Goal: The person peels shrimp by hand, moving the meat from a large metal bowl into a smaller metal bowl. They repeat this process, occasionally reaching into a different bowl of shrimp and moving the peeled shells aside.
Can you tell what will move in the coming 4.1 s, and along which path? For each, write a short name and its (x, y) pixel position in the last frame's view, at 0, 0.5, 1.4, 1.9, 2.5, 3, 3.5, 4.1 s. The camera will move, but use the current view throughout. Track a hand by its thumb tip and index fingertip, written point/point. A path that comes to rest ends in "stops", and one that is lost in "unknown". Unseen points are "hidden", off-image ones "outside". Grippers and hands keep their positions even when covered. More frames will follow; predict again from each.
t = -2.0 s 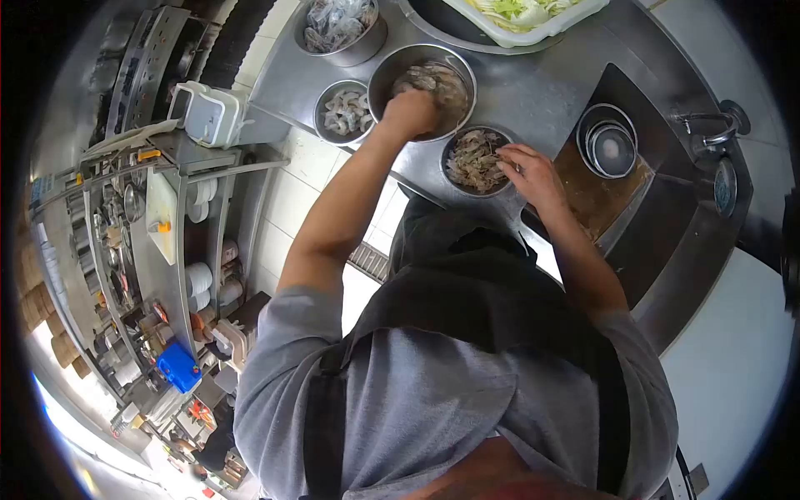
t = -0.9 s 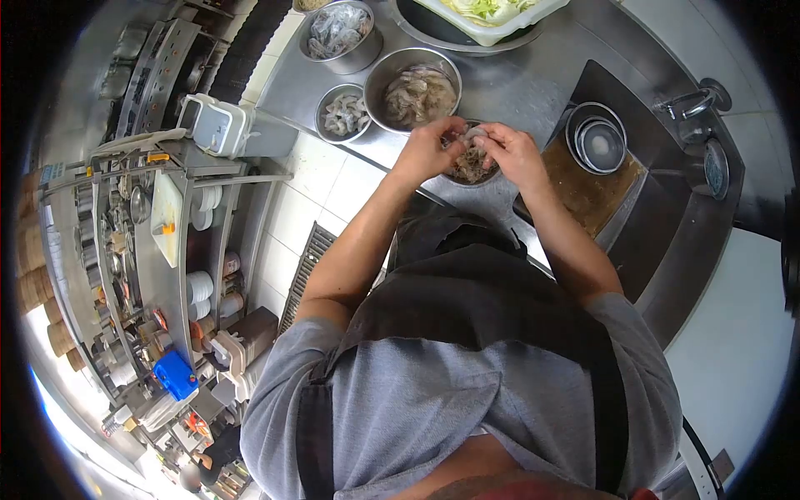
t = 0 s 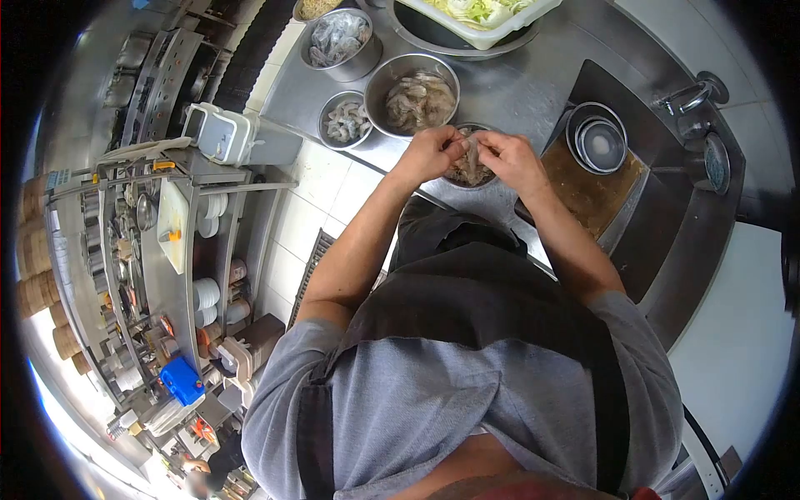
raw shrimp: (472, 147) (475, 146) (485, 140) (467, 147) (346, 123) hidden hidden hidden
left hand: (465, 147)/(458, 148) (466, 142)/(461, 144) (455, 153)/(452, 146) (467, 152)/(459, 159) (347, 118)/(344, 115) (414, 96)/(413, 90) (405, 124)/(402, 122) (418, 88)/(414, 85)
right hand: (480, 149)/(475, 136) (483, 140)/(475, 133) (493, 145)/(495, 138) (480, 150)/(479, 140) (481, 163)/(475, 154) (499, 149)/(492, 117) (506, 151)/(501, 122) (508, 154)/(503, 124)

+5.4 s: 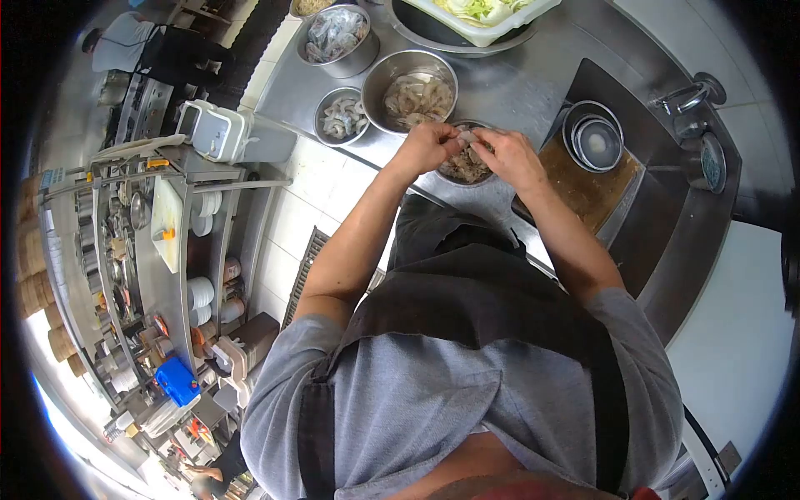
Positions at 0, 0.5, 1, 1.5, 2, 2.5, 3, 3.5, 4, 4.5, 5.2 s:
raw shrimp: (466, 136) (471, 139) (475, 140) (469, 137) (474, 134) (488, 138) (476, 144) (463, 142) (343, 117) hidden hidden
left hand: (461, 145)/(459, 139) (469, 144)/(465, 142) (468, 138)/(465, 142) (461, 137)/(458, 138) (464, 138)/(460, 144) (451, 143)/(447, 134) (468, 145)/(464, 154) (447, 138)/(451, 146) (337, 115)/(333, 113) (423, 92)/(414, 88) (426, 98)/(423, 98)
right hand: (477, 144)/(477, 134) (479, 144)/(476, 134) (483, 141)/(475, 132) (489, 140)/(483, 136) (480, 141)/(481, 133) (492, 141)/(492, 139) (479, 149)/(483, 142) (473, 147)/(471, 141) (476, 159)/(471, 148) (496, 149)/(486, 133) (465, 117)/(462, 105)

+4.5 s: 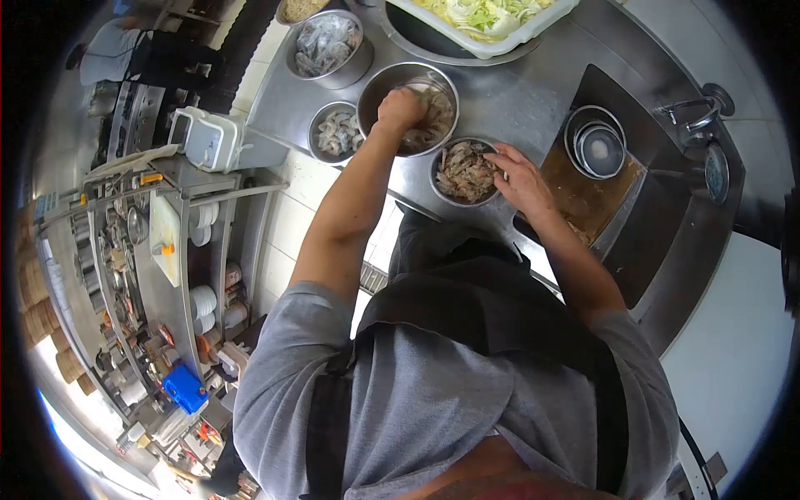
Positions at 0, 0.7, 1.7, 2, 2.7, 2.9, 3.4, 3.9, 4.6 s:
raw shrimp: hidden (417, 110) (468, 164) (469, 169) (477, 166) (473, 162) (485, 159) (468, 169) hidden
left hand: (421, 106)/(411, 101) (426, 119)/(422, 118) (468, 171)/(461, 167) (464, 168)/(459, 164) (467, 167)/(460, 165) (465, 166)/(460, 169) (456, 177)/(456, 167) (465, 171)/(458, 178) (344, 115)/(342, 108)
right hand: (499, 173)/(489, 156) (468, 146)/(465, 132) (475, 175)/(475, 165) (478, 173)/(473, 158) (485, 167)/(478, 160) (478, 172)/(475, 158) (494, 170)/(497, 161) (481, 174)/(481, 164) (486, 169)/(481, 158)

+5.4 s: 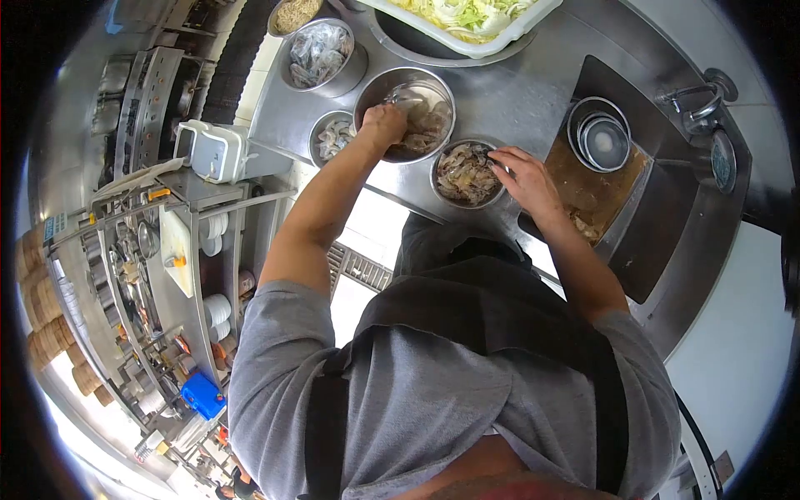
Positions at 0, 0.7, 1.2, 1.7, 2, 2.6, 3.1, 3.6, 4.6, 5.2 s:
raw shrimp: hidden (472, 152) (471, 166) (473, 169) (473, 171) (474, 172) (482, 162) (477, 172) hidden hidden
left hand: (394, 128)/(393, 125) (462, 176)/(464, 156) (468, 175)/(462, 166) (471, 175)/(465, 182) (469, 173)/(466, 182) (462, 174)/(459, 178) (449, 164)/(446, 161) (478, 178)/(473, 167) (362, 118)/(362, 111) (395, 128)/(390, 120)
right hand: (497, 167)/(493, 154) (471, 153)/(468, 156) (480, 173)/(478, 165) (481, 177)/(476, 163) (483, 174)/(476, 159) (488, 174)/(480, 161) (490, 172)/(490, 162) (482, 180)/(481, 167) (486, 173)/(482, 161) (494, 165)/(492, 154)

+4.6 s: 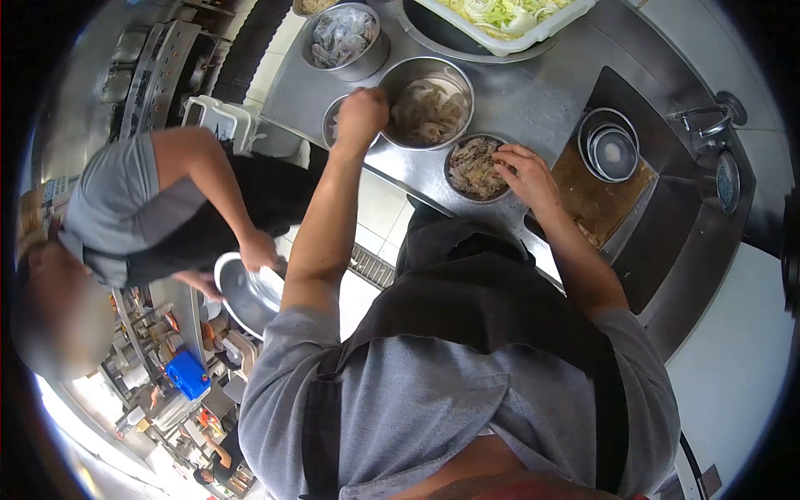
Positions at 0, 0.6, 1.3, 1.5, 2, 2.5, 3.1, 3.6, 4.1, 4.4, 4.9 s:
raw shrimp: hidden hidden (479, 136) (496, 143) (500, 146) (514, 155) (494, 157) (497, 160) (492, 157) (489, 154) (497, 159)
left hand: (381, 101)/(382, 95) (412, 116)/(407, 108) (479, 142)/(474, 138) (491, 149)/(485, 142) (494, 170)/(486, 154) (470, 171)/(468, 159) (490, 160)/(486, 155) (492, 158)/(486, 154) (485, 157)/(480, 157) (479, 152)/(473, 152) (489, 166)/(483, 152)
right hand: (501, 167)/(497, 155) (509, 159)/(507, 149) (484, 154)/(486, 143) (496, 154)/(498, 147) (501, 149)/(499, 150) (512, 154)/(509, 155) (500, 162)/(501, 157) (506, 160)/(501, 149) (500, 164)/(497, 154) (499, 165)/(501, 154) (507, 164)/(506, 155)

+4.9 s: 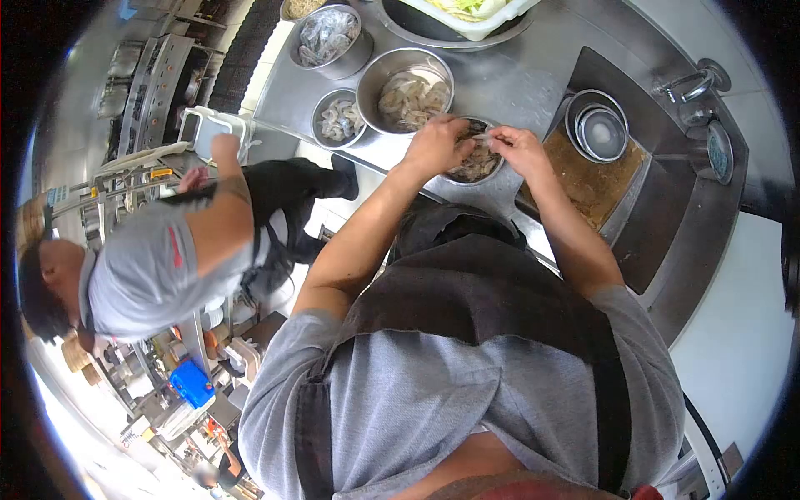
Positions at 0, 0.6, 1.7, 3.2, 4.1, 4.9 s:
left hand: (471, 143)/(464, 131) (464, 135)/(464, 142) (371, 124)/(371, 116) (458, 140)/(452, 145) (464, 131)/(462, 141) (454, 127)/(449, 128)
right hand: (490, 142)/(489, 135) (472, 145)/(470, 129) (485, 129)/(484, 128) (468, 143)/(467, 136) (477, 134)/(470, 125) (477, 139)/(479, 133)

